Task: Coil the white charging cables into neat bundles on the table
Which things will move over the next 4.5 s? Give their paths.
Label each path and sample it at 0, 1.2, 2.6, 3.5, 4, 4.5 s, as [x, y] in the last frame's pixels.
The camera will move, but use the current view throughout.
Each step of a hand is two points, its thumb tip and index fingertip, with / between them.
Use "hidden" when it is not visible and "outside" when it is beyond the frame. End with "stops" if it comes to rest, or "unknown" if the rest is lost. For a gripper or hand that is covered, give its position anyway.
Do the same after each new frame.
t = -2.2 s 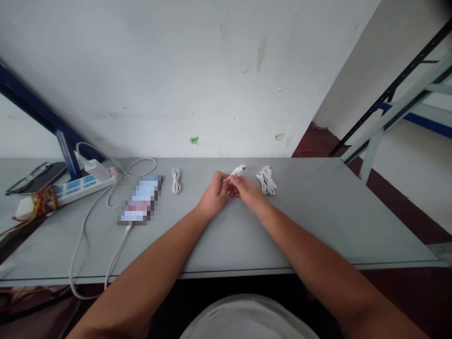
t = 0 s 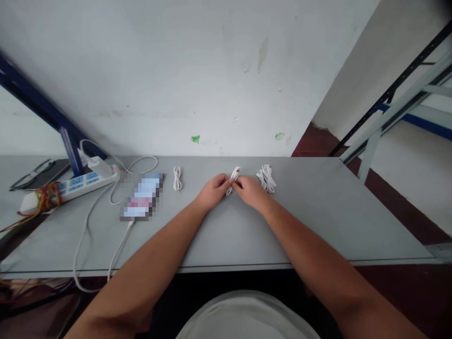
white charging cable: [232, 182] [232, 178] [227, 178] [227, 180] [225, 175] [230, 180]
right hand: [229, 181]/[233, 190] [234, 178]/[236, 185] [235, 174]/[234, 184] [232, 181]/[233, 181] [234, 177]/[235, 182] [231, 179]/[236, 189]

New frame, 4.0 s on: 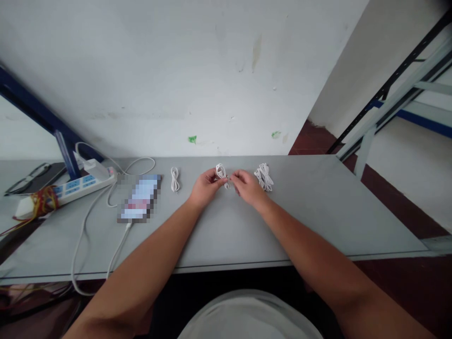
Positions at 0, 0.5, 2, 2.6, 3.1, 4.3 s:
left hand: [229, 180]/[226, 178] [231, 186]/[228, 185] [230, 179]/[231, 181] [231, 181]/[235, 182] [230, 178]/[233, 182] [229, 182]/[231, 179]

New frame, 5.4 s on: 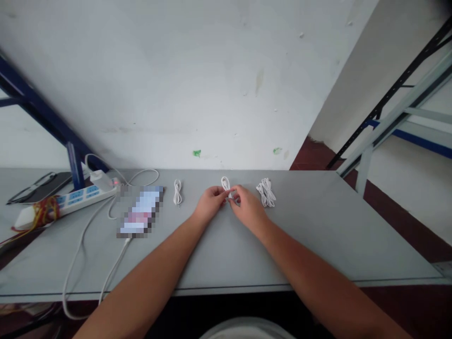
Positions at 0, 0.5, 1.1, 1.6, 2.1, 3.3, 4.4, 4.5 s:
white charging cable: [228, 189] [236, 189] [251, 189] [251, 189] [255, 191] stops
white charging cable: [177, 192] [177, 192] [177, 192] [177, 192] hidden [229, 192] [232, 191] [232, 191]
left hand: [231, 191]/[228, 196] [229, 194]/[232, 196] [226, 196]/[230, 201] [209, 185]/[210, 183] unknown
right hand: [232, 200]/[230, 192] [243, 195]/[239, 192] [253, 197]/[254, 198] [248, 190]/[247, 191] [244, 193]/[244, 198] [230, 196]/[231, 200] [234, 195]/[238, 200] [233, 195]/[238, 200]

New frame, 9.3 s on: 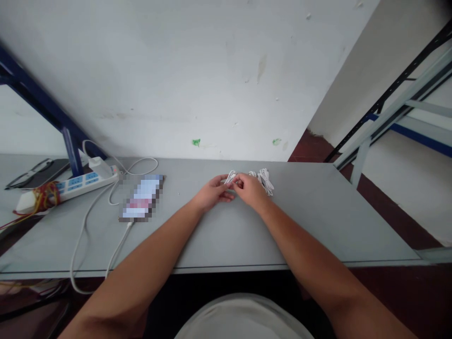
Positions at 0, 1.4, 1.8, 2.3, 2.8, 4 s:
white charging cable: [230, 180] [224, 173] [231, 175] [229, 182] [228, 181] [229, 178]
left hand: [232, 183]/[234, 178] [225, 180]/[223, 167] [232, 185]/[233, 170] [231, 182]/[228, 179] [227, 181]/[223, 180] [222, 181]/[218, 180]

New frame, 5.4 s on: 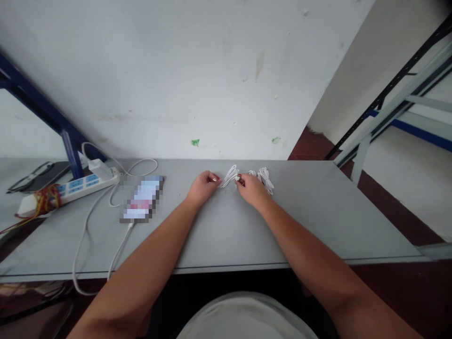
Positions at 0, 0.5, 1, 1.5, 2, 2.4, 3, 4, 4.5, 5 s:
white charging cable: [229, 176] [228, 175] [229, 175] [229, 174] [228, 175] [225, 181] [225, 180] [220, 171] [227, 174] [227, 177]
left hand: [221, 181]/[214, 181] [218, 178]/[213, 180] [220, 179]/[214, 181] [223, 183]/[217, 187] [223, 183]/[218, 187] [219, 177]/[217, 182] [223, 180]/[221, 189] [222, 172]/[226, 174] [228, 175]/[230, 182] [227, 175]/[228, 189]
right hand: [237, 181]/[236, 183] [238, 179]/[237, 180] [238, 180]/[237, 180] [237, 183]/[232, 183] [238, 182]/[234, 184] [237, 179]/[237, 172] unknown

